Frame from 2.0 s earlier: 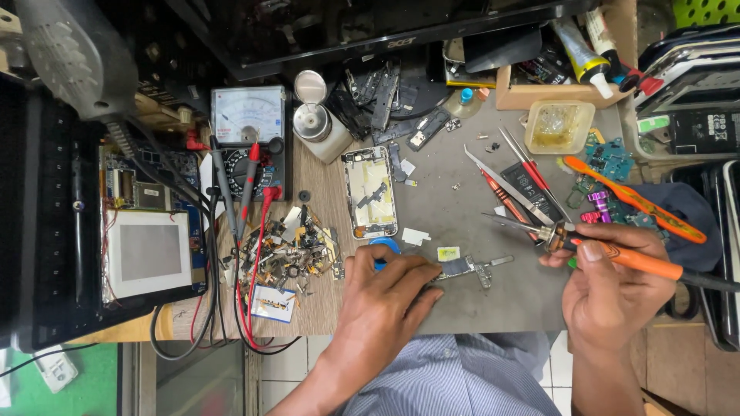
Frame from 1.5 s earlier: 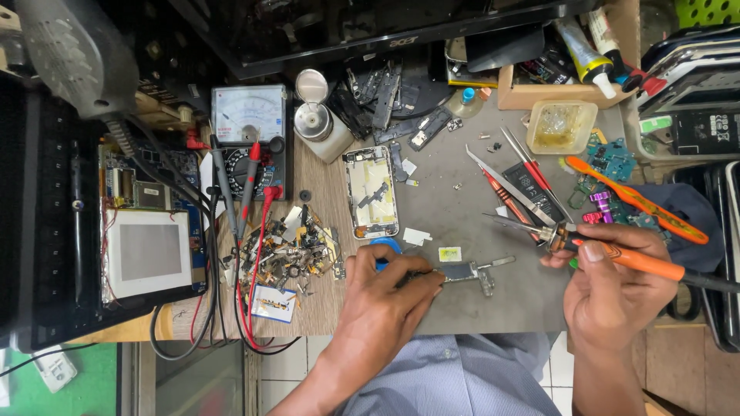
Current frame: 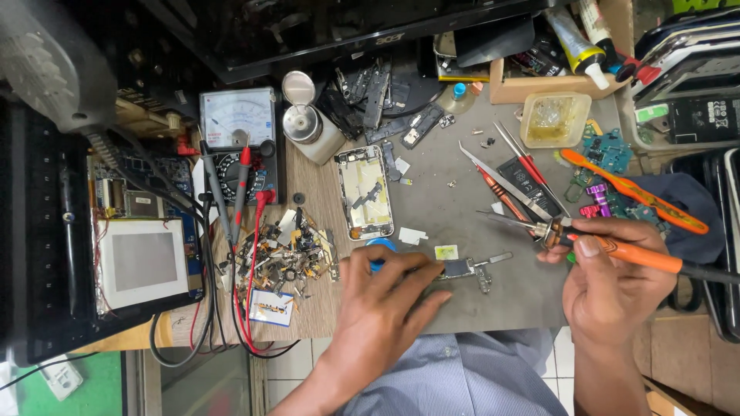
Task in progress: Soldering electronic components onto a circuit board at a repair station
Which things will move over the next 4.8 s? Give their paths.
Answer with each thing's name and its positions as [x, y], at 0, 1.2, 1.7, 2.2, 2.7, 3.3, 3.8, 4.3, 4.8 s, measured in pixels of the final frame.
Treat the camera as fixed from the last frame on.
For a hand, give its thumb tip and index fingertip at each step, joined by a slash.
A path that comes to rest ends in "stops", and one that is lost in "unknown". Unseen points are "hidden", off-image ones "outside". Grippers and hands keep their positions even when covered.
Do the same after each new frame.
orange-handled soldering iron: [598, 244] [597, 243] [602, 242] outside outside [711, 217] [573, 245] [531, 251] [518, 271]
small plastic tub of yellow flux: [554, 120] [554, 120] [554, 120] [554, 120] [572, 115] [461, 313] [458, 304] stops
narrow phone circuit board: [459, 268] [459, 268] [461, 270] hidden hidden [445, 270] [447, 255] [455, 263] [451, 264]
left hand: [446, 291]/[438, 261] [445, 285]/[446, 267] [460, 296]/[448, 265] [573, 171]/[515, 140] [585, 132]/[545, 111] [490, 330]/[434, 303] [412, 311]/[418, 262] [421, 287]/[429, 269] [412, 288]/[423, 272]
right hand: [583, 239]/[586, 225] [582, 238]/[585, 226] [592, 239]/[594, 227] outside outside [728, 230]/[715, 203] [557, 261]/[562, 239] [493, 277]/[505, 250] [489, 348]/[500, 274]

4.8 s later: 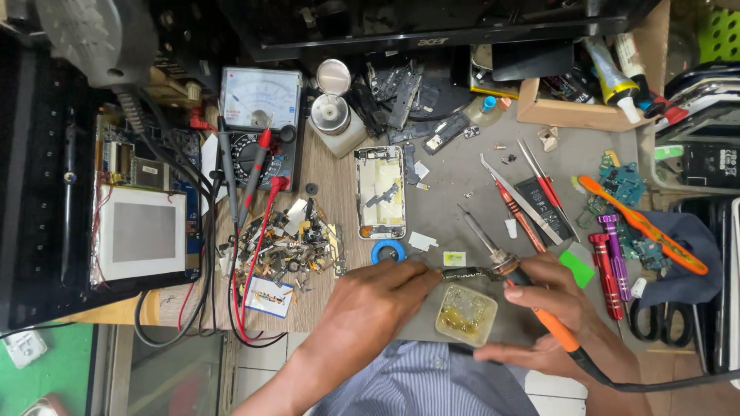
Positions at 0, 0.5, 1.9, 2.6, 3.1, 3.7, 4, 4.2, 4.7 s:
orange-handled soldering iron: [527, 289] [532, 284] [584, 258] [576, 263] [580, 258] [592, 261] [619, 277] [608, 264] [595, 264]
narrow phone circuit board: [462, 274] [465, 274] [463, 258] [465, 272] stops
slim metal craft knife: hidden hidden [473, 268] [484, 268] stops
left hand: [424, 293]/[437, 278] [415, 297]/[437, 275] [422, 269]/[440, 247] [420, 294]/[442, 256] [466, 343]/[450, 270] [416, 263]/[416, 243] [418, 256]/[418, 251] [419, 259]/[420, 252] [425, 286]/[434, 273]
right hand: [488, 361]/[511, 289] [489, 339]/[506, 279] [581, 269]/[571, 244] [569, 269]/[563, 244] [575, 271]/[578, 234] [594, 267]/[591, 243] [629, 263]/[606, 264] [614, 255]/[593, 257] [595, 253]/[573, 258]

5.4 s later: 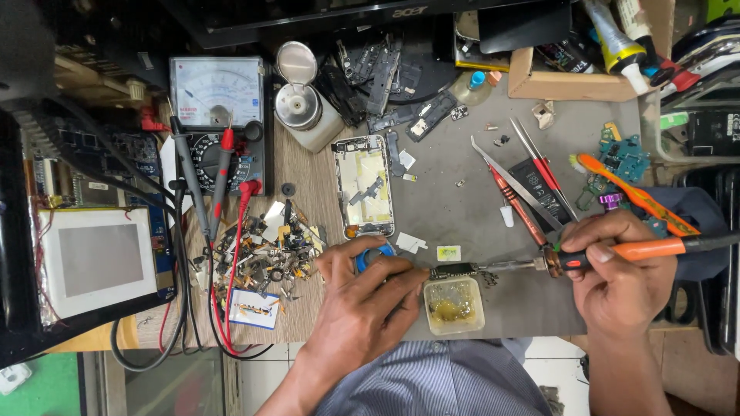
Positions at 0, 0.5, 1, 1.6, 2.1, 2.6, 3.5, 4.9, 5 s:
orange-handled soldering iron: [595, 257] [594, 249] [595, 248] [593, 248] [593, 247] [595, 250] [594, 252] [624, 242] [609, 250]
right hand: [596, 250]/[578, 248] [597, 246]/[578, 241] [596, 244]/[578, 239] [592, 245]/[575, 240] [590, 242]/[574, 238] [591, 245]/[577, 240] [590, 246]/[575, 240] [624, 244]/[609, 230] [622, 246]/[597, 237]

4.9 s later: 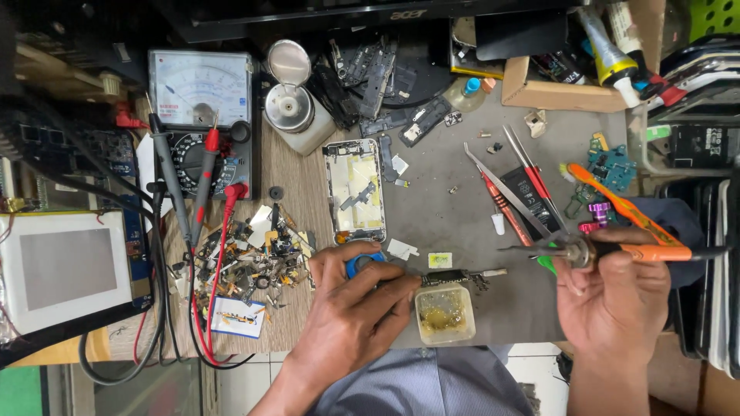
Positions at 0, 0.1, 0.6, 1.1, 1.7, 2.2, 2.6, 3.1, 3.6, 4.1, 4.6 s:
orange-handled soldering iron: [613, 252] [598, 259] [593, 261] [584, 252] [690, 250] [600, 267] [581, 255] [579, 254] stops
right hand: [614, 254]/[598, 239] [611, 256]/[586, 246] [598, 249]/[581, 256] [585, 239]/[577, 246] [714, 265]/[707, 243] [639, 262]/[606, 262] [619, 245]/[588, 243] [619, 243]/[589, 243] [617, 244]/[588, 244] [609, 239]/[583, 240] [608, 239]/[584, 242]

